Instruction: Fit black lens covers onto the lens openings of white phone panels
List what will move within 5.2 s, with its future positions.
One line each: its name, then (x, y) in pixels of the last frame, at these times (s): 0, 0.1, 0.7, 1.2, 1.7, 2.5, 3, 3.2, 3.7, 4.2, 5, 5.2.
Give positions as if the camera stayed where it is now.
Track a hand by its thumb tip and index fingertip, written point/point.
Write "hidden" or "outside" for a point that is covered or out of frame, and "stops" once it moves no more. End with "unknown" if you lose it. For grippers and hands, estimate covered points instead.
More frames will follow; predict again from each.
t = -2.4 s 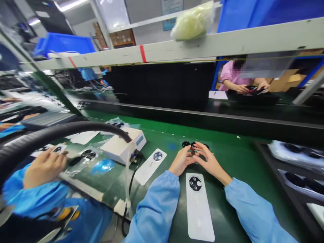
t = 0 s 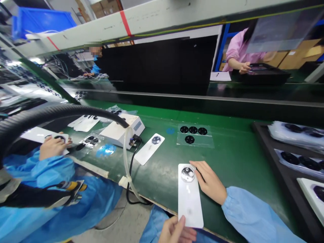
white phone back panel: (189, 194) (187, 206) outside (98, 220) (88, 218) outside (166, 216) (167, 213) (167, 209) (169, 209) (191, 182) (193, 182)
left hand: (184, 213)/(192, 226) (185, 216)/(192, 226) (104, 236)/(112, 221) (95, 214)/(97, 205) (86, 212)/(88, 203) (117, 239)/(120, 217) (156, 213)/(141, 188) (157, 208)/(142, 187) (157, 204)/(146, 183) (159, 204)/(147, 183) (185, 178)/(181, 161) (188, 182)/(183, 164)
right hand: (197, 171)/(189, 164) (194, 177)/(186, 170) (193, 182)/(189, 173) (194, 181)/(188, 172) (194, 181)/(189, 173) (192, 181)/(186, 176) (191, 180)/(186, 178) (192, 180)/(186, 178) (192, 180)/(185, 176) (191, 181)/(185, 177) (210, 157)/(207, 151) (213, 153)/(210, 148)

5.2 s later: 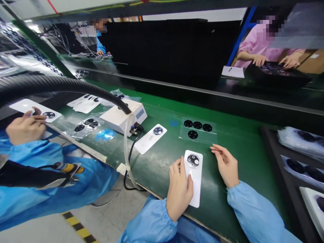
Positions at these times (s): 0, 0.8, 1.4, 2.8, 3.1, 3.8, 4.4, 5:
black octagonal lens cover: (193, 135) (193, 134) (193, 133) (193, 160) stops
left hand: (188, 177)/(184, 158) (194, 134)/(191, 130) (196, 134)/(193, 129) (192, 167)/(195, 153) (192, 168)/(195, 154) (194, 167)/(195, 155) stops
right hand: (217, 151)/(214, 146) (206, 138)/(205, 134) (205, 138)/(205, 134) (195, 179)/(199, 154) stops

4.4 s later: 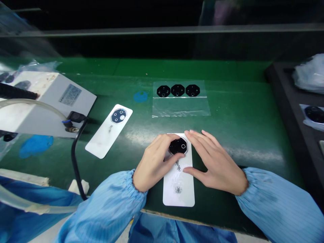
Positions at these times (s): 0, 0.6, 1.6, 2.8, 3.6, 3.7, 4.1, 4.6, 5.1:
white phone back panel: (179, 171) (179, 171) (179, 171) (195, 176) (218, 194) (218, 193) (218, 199) (218, 200) (219, 202)
black octagonal lens cover: (178, 146) (178, 146) (177, 146) (189, 149) (212, 152) (212, 152) (214, 155) (213, 158) (213, 163)
left hand: (182, 154)/(181, 140) (182, 153)/(180, 139) (182, 155)/(181, 138) (200, 166)/(182, 120) (213, 139)/(214, 124) (210, 136)/(215, 125) (206, 134)/(215, 128) (204, 131)/(214, 131) (208, 133)/(214, 132)
right hand: (184, 168)/(185, 134) (184, 169)/(185, 133) (185, 167)/(181, 145) (200, 156)/(199, 122) (245, 165)/(242, 128) (244, 165)/(241, 129) (245, 175)/(247, 132) (242, 177)/(246, 133) (249, 178)/(249, 136)

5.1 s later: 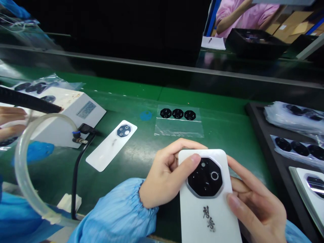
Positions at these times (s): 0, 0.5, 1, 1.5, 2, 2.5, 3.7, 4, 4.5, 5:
left hand: (201, 155)/(205, 153) (208, 168)/(207, 155) (217, 188)/(211, 154) (202, 164)/(207, 152) (200, 160)/(206, 153) (198, 158)/(205, 154) (199, 155)/(207, 154) (199, 156)/(203, 141) unknown
right hand: (228, 189)/(227, 158) (228, 186)/(229, 158) (229, 186)/(233, 159) (229, 185)/(231, 159) (228, 185)/(230, 159) (227, 185)/(230, 156) (229, 188)/(227, 163) (225, 182)/(225, 158) unknown

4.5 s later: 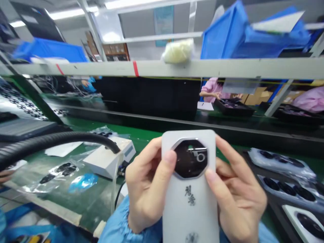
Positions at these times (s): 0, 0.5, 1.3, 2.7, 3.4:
white phone back panel: (190, 194) (176, 205) (234, 237) (235, 232) (235, 234)
black octagonal lens cover: (190, 159) (176, 169) (228, 199) (222, 199) (222, 201)
left hand: (173, 148)/(183, 146) (158, 156)/(169, 152) (221, 189)/(224, 170) (219, 209)/(226, 166) (218, 208)/(223, 166)
right hand: (208, 167)/(213, 138) (197, 180)/(208, 140) (245, 221)/(232, 166) (246, 214)/(222, 161) (247, 217)/(222, 162)

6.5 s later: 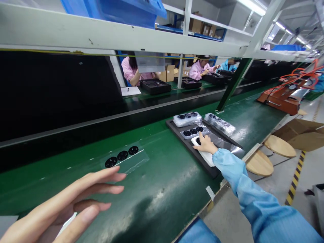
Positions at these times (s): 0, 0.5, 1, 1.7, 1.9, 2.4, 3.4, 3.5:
white phone back panel: (68, 223) (68, 223) outside (137, 213) stops
right hand: (197, 141)/(200, 136) (192, 139)/(200, 129) unknown

